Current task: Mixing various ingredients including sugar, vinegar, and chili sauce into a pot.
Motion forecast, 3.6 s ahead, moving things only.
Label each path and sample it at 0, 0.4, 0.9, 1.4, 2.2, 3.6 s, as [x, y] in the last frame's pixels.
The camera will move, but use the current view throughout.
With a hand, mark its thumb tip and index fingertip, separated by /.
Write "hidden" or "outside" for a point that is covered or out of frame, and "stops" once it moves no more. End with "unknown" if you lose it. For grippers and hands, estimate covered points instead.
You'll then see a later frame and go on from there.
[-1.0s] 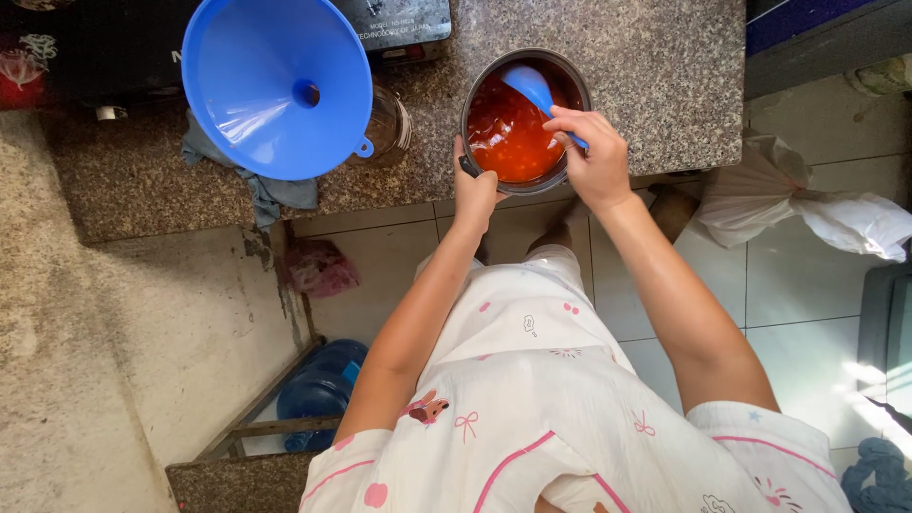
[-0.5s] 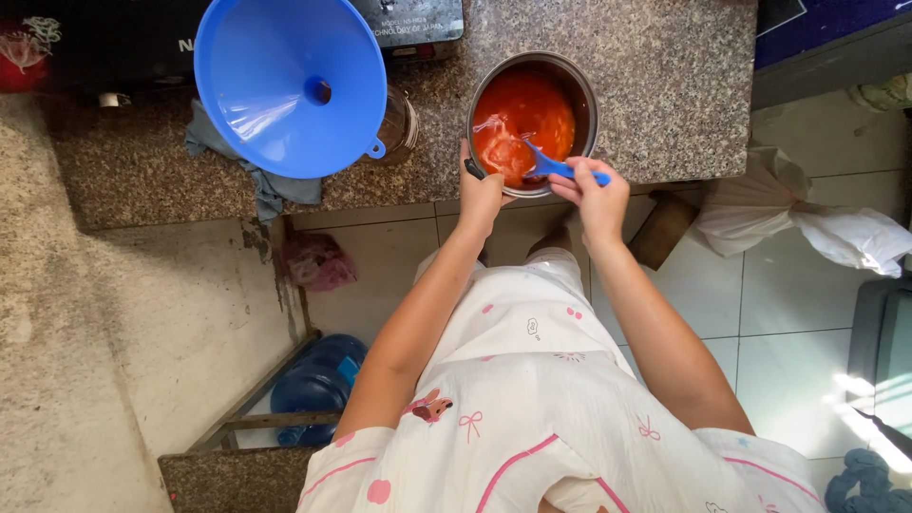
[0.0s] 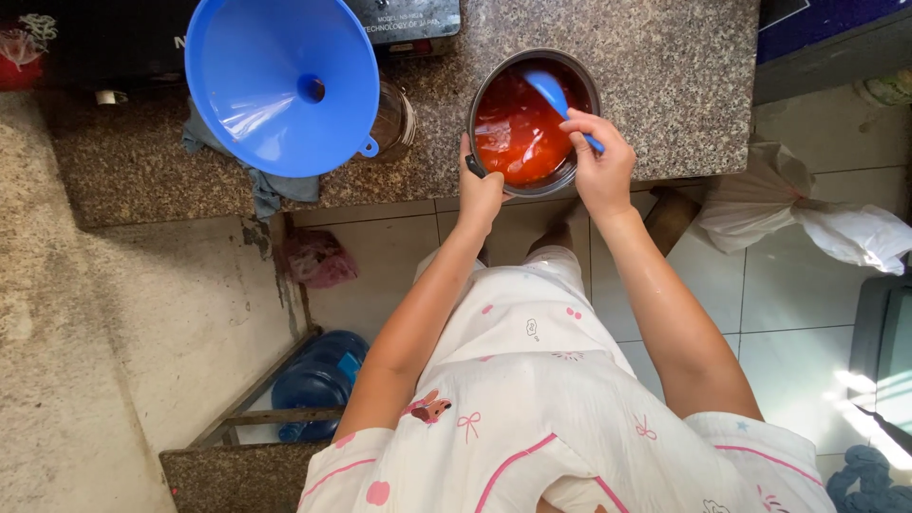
metal pot with black handle: [534, 123] [531, 122] [532, 123] [536, 127] [531, 269] outside
blue plastic spoon: [560, 105] [536, 176] [569, 109] [564, 177] [562, 277] outside
left hand: [499, 178]/[463, 134] [496, 176]/[462, 135] [496, 177]/[462, 133] [497, 179]/[465, 134] [540, 342]/[523, 313] outside
right hand: [581, 129]/[574, 124] [552, 188]/[549, 184] [575, 144]/[567, 137] [590, 174]/[580, 172] [605, 283]/[598, 284] outside

